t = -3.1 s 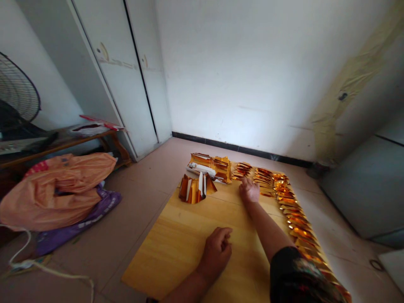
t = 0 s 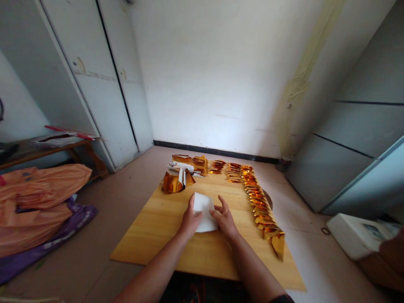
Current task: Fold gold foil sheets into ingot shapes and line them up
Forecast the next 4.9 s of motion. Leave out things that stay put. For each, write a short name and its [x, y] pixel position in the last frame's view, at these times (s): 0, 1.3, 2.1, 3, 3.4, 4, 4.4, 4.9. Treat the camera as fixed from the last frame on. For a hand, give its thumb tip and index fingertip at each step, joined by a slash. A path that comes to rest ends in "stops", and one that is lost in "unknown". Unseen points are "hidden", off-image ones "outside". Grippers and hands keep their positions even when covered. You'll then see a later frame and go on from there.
left hand: [203, 214]/[196, 195] [204, 218]/[206, 218] [201, 213]/[200, 201] [203, 214]/[205, 208] stops
right hand: [211, 211]/[217, 197] [213, 229]/[212, 233] [214, 206]/[213, 209] [215, 203]/[215, 205] [216, 203]/[217, 205] [209, 214]/[212, 207] [212, 216]/[213, 207] [226, 216]/[219, 207]

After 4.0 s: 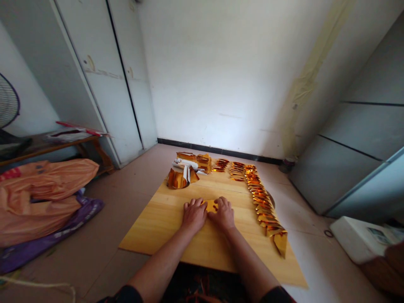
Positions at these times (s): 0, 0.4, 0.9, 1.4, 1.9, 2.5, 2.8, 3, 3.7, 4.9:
left hand: [205, 211]/[209, 205] [205, 213]/[209, 204] [200, 213]/[207, 204] [206, 217]/[207, 204] [206, 217]/[205, 213] [204, 206]/[206, 207] [205, 205]/[206, 204] [204, 205]/[206, 204] [204, 206]/[206, 202] [205, 209]/[206, 208]
right hand: [213, 211]/[216, 204] [215, 213]/[216, 204] [229, 213]/[222, 204] [217, 215]/[214, 214] [218, 210]/[216, 213] [220, 207]/[218, 209] [220, 205]/[218, 205] [220, 205]/[219, 205] [220, 205]/[219, 206] [218, 212]/[217, 209]

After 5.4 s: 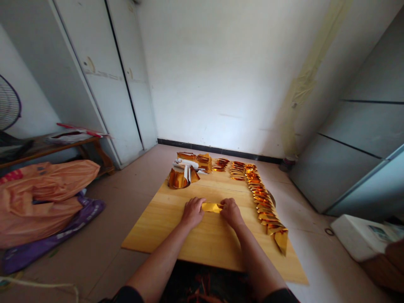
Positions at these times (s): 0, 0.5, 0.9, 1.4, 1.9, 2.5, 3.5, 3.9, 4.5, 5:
left hand: [200, 209]/[206, 201] [200, 211]/[206, 208] [203, 212]/[205, 214] [204, 209]/[204, 212] [203, 207]/[203, 209] [203, 208]/[203, 208] [209, 210]/[206, 209] [203, 210]/[206, 209] [203, 212]/[206, 209] [205, 213]/[205, 214]
right hand: [226, 211]/[221, 205] [223, 210]/[220, 211] [223, 213]/[220, 215] [223, 208]/[221, 212] [224, 206]/[223, 210] [224, 207]/[224, 207] [216, 210]/[219, 208] [225, 210]/[220, 209] [224, 209]/[220, 209] [224, 214]/[221, 213]

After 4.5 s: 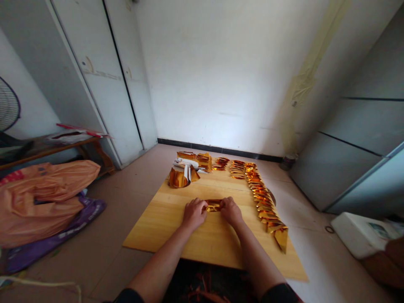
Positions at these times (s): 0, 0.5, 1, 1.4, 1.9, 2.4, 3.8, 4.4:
gold foil sheet with white backing: [213, 205] [214, 208] [214, 208] [214, 210] [213, 214] [213, 214] [213, 218] [213, 219]
left hand: [204, 211]/[207, 208] [206, 212]/[206, 213] [205, 213]/[207, 199] [204, 214]/[208, 212] [200, 219]/[208, 217] [207, 214]/[207, 218] [206, 214]/[211, 200] [208, 216]/[210, 218]
right hand: [225, 208]/[221, 208] [224, 212]/[222, 212] [220, 214]/[221, 205] [223, 217]/[221, 214] [227, 220]/[222, 222] [224, 214]/[222, 213] [221, 213]/[215, 210] [215, 227]/[214, 221]

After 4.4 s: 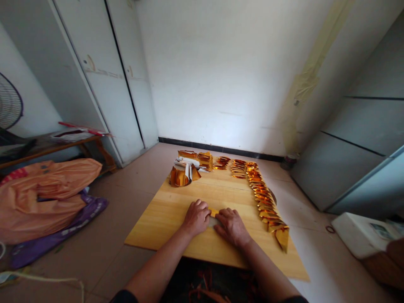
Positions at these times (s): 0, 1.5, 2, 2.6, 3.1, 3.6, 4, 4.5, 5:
left hand: [209, 215]/[211, 217] [213, 223]/[212, 226] [214, 231]/[215, 224] [213, 223]/[213, 225] [212, 226]/[214, 224] [211, 228]/[215, 225] [211, 228]/[218, 223] [213, 229]/[217, 226] [209, 226]/[215, 225]
right hand: [216, 226]/[215, 220] [224, 227]/[219, 223] [222, 230]/[218, 225] [223, 227]/[221, 224] [221, 220]/[221, 222] [221, 219]/[219, 221] [222, 219]/[220, 220] [226, 220]/[220, 220] [225, 218]/[219, 218]

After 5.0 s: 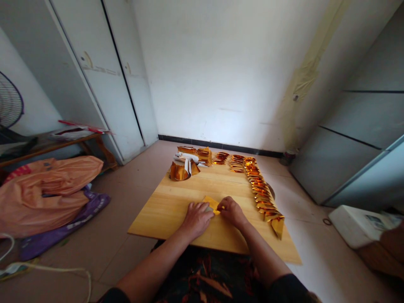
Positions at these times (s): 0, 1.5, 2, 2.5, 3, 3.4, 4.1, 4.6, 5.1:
right hand: [223, 210]/[217, 210] [216, 216]/[214, 217] [217, 216]/[214, 216] [215, 215]/[212, 214] [214, 213]/[213, 213] [215, 209]/[216, 211] stops

